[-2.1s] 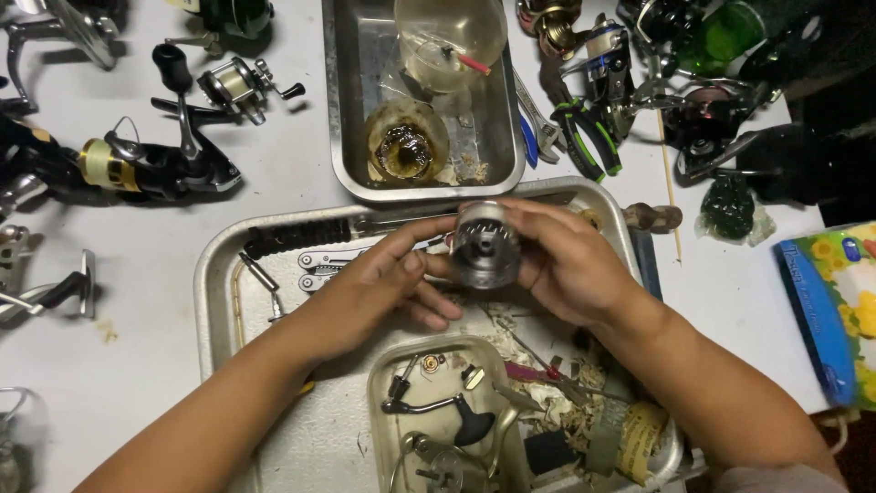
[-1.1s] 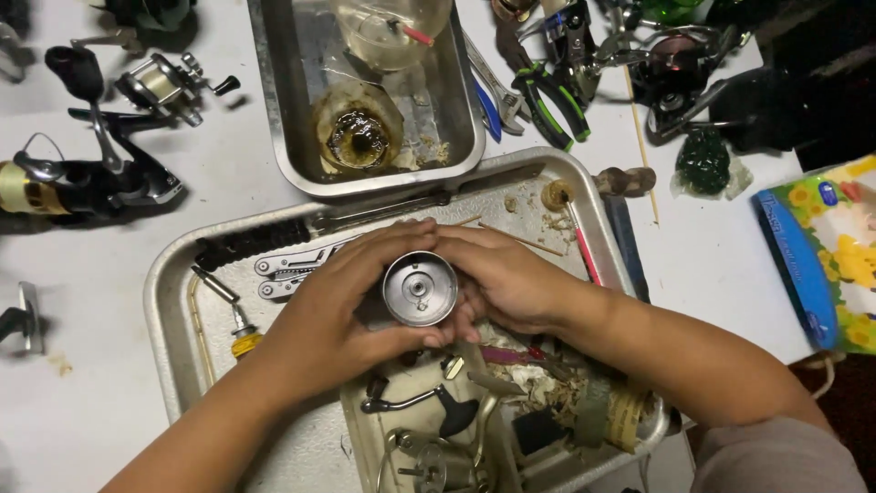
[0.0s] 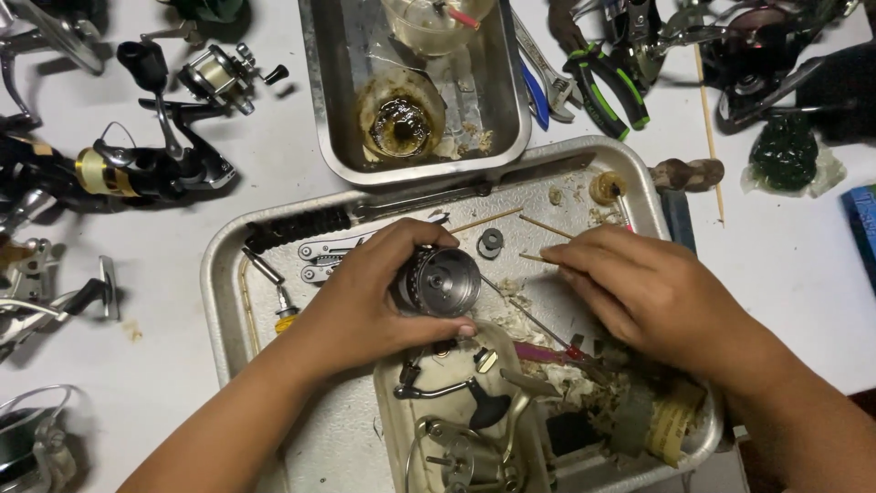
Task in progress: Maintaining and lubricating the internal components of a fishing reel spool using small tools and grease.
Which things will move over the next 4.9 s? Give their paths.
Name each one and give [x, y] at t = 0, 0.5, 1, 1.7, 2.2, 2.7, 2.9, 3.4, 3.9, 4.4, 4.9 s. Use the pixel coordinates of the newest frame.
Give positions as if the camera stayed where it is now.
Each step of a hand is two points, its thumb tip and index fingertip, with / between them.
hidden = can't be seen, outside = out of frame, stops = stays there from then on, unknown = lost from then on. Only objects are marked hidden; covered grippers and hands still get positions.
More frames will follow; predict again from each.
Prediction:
silver fishing reel spool: [439, 282] [432, 285] [431, 287] [430, 287] [440, 284] [445, 281] [444, 279] [443, 279] [352, 174] [345, 102] [304, 127]
thin wooden pick: [542, 259] hidden hidden hidden [475, 276] [558, 292] [556, 294] [547, 287] [589, 291] stops
left hand: [469, 338]/[457, 249] [464, 342]/[454, 251] [465, 348]/[454, 255] [466, 348]/[456, 254] [463, 344]/[457, 253] [467, 340]/[464, 249] [466, 336]/[460, 245] [463, 337]/[460, 245] [386, 218]/[343, 130] [328, 102]/[325, 34] [288, 127]/[331, 90]
right hand: [566, 283]/[548, 254] [457, 278]/[463, 285] [457, 289]/[460, 286] [453, 288]/[459, 283] [465, 307]/[498, 271] [576, 302]/[570, 287] [570, 306]/[563, 291] [553, 289]/[571, 284] [663, 209]/[652, 160] [684, 246]/[653, 191] [616, 357]/[608, 326]

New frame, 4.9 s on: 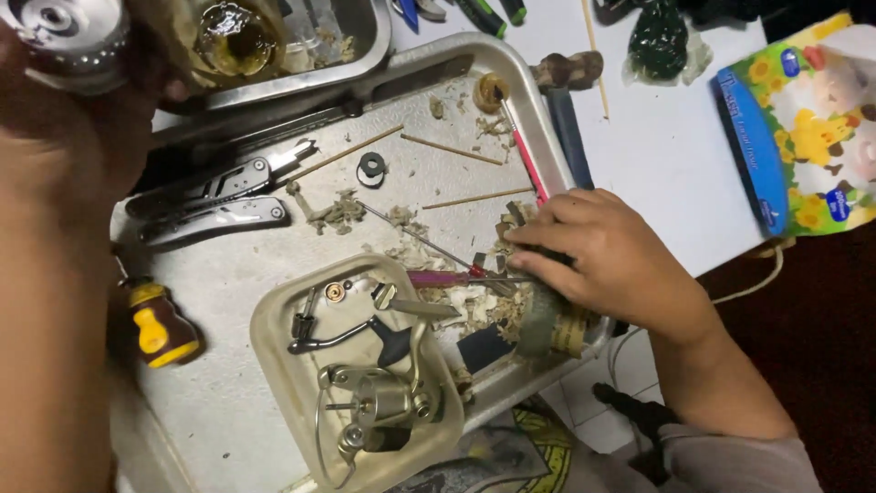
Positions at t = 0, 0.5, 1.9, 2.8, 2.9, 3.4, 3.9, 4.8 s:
silver fishing reel spool: [66, 30] [16, 13] [314, 128] [374, 166] [374, 168] [371, 175] [354, 170] [345, 143]
crumpled stained tissue: [465, 301] [465, 301] [427, 248] [463, 258] [460, 260] [458, 260] [437, 252] [444, 255]
left hand: [11, 19]/outside outside [365, 182]/[303, 53] [382, 229]/[364, 98] [383, 231]/[368, 103] [384, 245]/[363, 123] [386, 237]/[344, 114] [365, 214]/[351, 58]
right hand: [515, 267]/[505, 237] [414, 270]/[409, 250] [367, 102]/[315, 48] [380, 123]/[377, 187] [378, 117]/[365, 190] [371, 105]/[369, 206] [382, 100]/[326, 136] [389, 99]/[327, 153]

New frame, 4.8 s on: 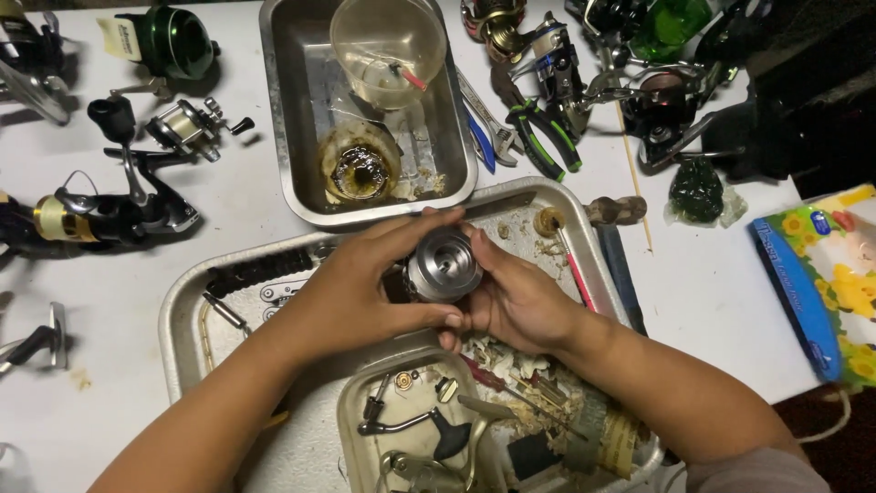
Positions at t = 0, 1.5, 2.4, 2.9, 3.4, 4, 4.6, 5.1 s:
silver fishing reel spool: [442, 266] [324, 192] [374, 243] [381, 248] [368, 238] [330, 208] [323, 198] [328, 199]
crumpled stained tissue: [508, 363] [539, 294] [508, 278] [487, 274] [492, 252] [581, 296] [559, 294] [520, 289]
left hand: [452, 323]/[459, 213] [276, 145]/[338, 156] [349, 176]/[414, 210] [356, 185]/[413, 216] [340, 176]/[399, 202] [295, 152]/[356, 176] [285, 144]/[345, 164] [287, 141]/[349, 161]
right hand: [478, 237]/[422, 268] [556, 245]/[527, 235] [482, 210]/[465, 229] [490, 217]/[460, 223] [498, 210]/[475, 173] [587, 264]/[571, 255] [552, 246]/[534, 241] [512, 296]/[478, 292]

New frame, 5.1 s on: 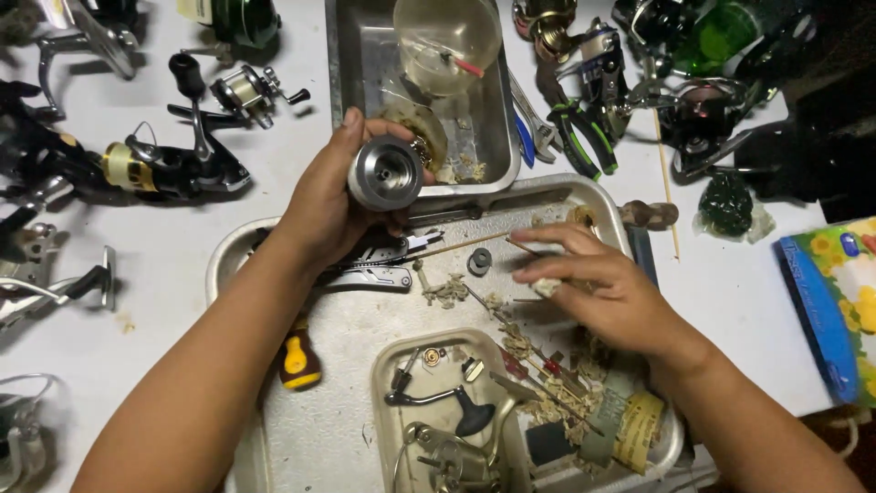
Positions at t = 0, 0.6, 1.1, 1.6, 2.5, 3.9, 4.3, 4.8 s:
crumpled stained tissue: [549, 285] [581, 275] [563, 252] [580, 273] [569, 265] [535, 254] stops
left hand: [356, 113]/[408, 139] [348, 109]/[408, 131] [345, 108]/[404, 131] [342, 107]/[398, 130] [342, 107]/[397, 130] [383, 6]/[377, 28] [390, 5]/[384, 29] [382, 20]/[373, 25]
right hand: [550, 286]/[519, 278] [613, 222]/[596, 211] [608, 212]/[582, 187] [624, 192]/[608, 182] [614, 213]/[607, 194] [450, 24]/[435, 37] [416, 33]/[422, 41] [449, 57]/[439, 75]

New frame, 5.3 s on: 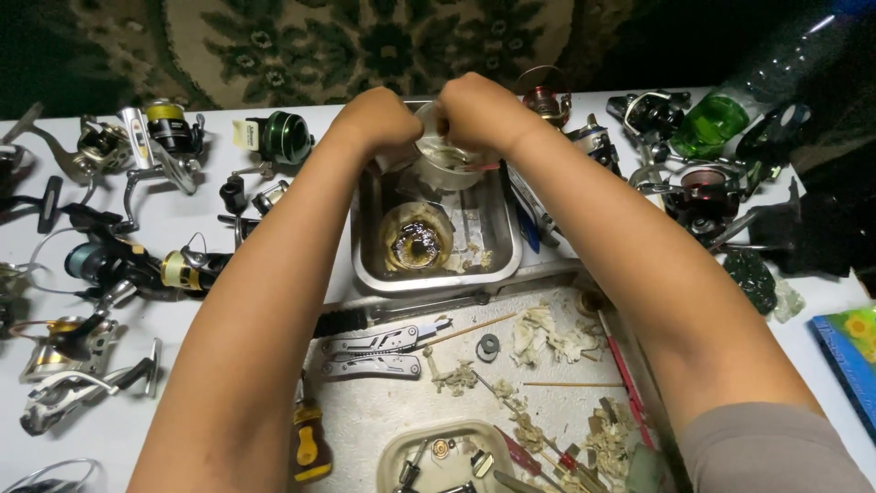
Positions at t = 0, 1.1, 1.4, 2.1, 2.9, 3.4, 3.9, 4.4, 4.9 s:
silver fishing reel spool: hidden [350, 140] [373, 219] [409, 326] [419, 340] [413, 337] [413, 338] [404, 350] [417, 334]
small torn tissue wad: hidden [472, 105] [493, 140] [457, 317] hidden hidden hidden hidden hidden
left hand: [398, 132]/[398, 143] [339, 63]/[373, 94] [351, 178]/[387, 186] [388, 289]/[420, 286] [412, 302]/[435, 301] [405, 301]/[431, 297] [397, 304]/[425, 287] [402, 330]/[424, 277] [458, 359]/[435, 254]
right hand: [464, 129]/[446, 140] [471, 105]/[466, 101] [503, 144]/[484, 117] [461, 323]/[449, 303] [442, 349]/[434, 348] [444, 350]/[431, 349] [427, 350]/[421, 351] [428, 358]/[425, 370] [448, 347]/[445, 352]

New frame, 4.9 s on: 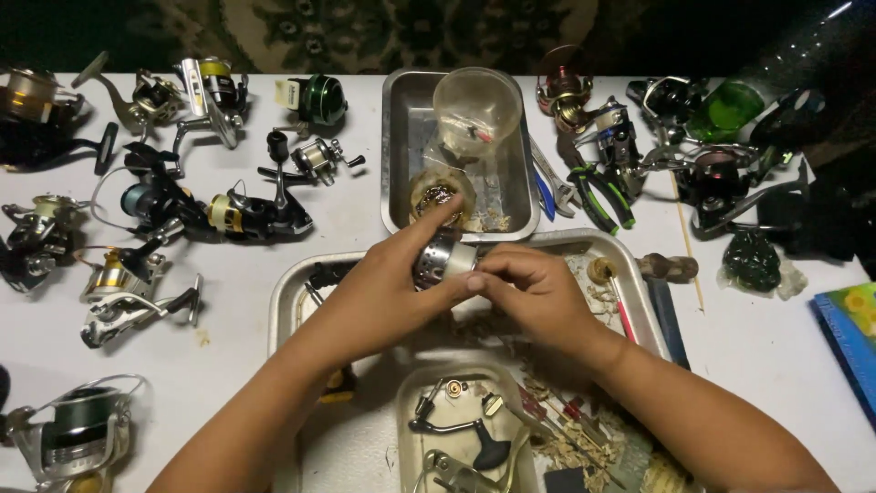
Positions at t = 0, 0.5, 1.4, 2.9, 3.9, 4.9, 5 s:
silver fishing reel spool: [445, 263] [468, 262] [480, 264] [470, 241] [431, 229] [429, 281] [431, 281]
left hand: [482, 282]/[463, 196] [461, 274]/[481, 230] [486, 269]/[495, 235] [512, 270]/[485, 222] [434, 218]/[445, 202] [417, 242]/[456, 268] [421, 244]/[455, 263]
right hand: [471, 280]/[467, 287] [480, 273]/[466, 269] [477, 265]/[475, 270] [507, 267]/[494, 264] [499, 247]/[486, 244] [493, 265]/[483, 236] [491, 266]/[481, 241]

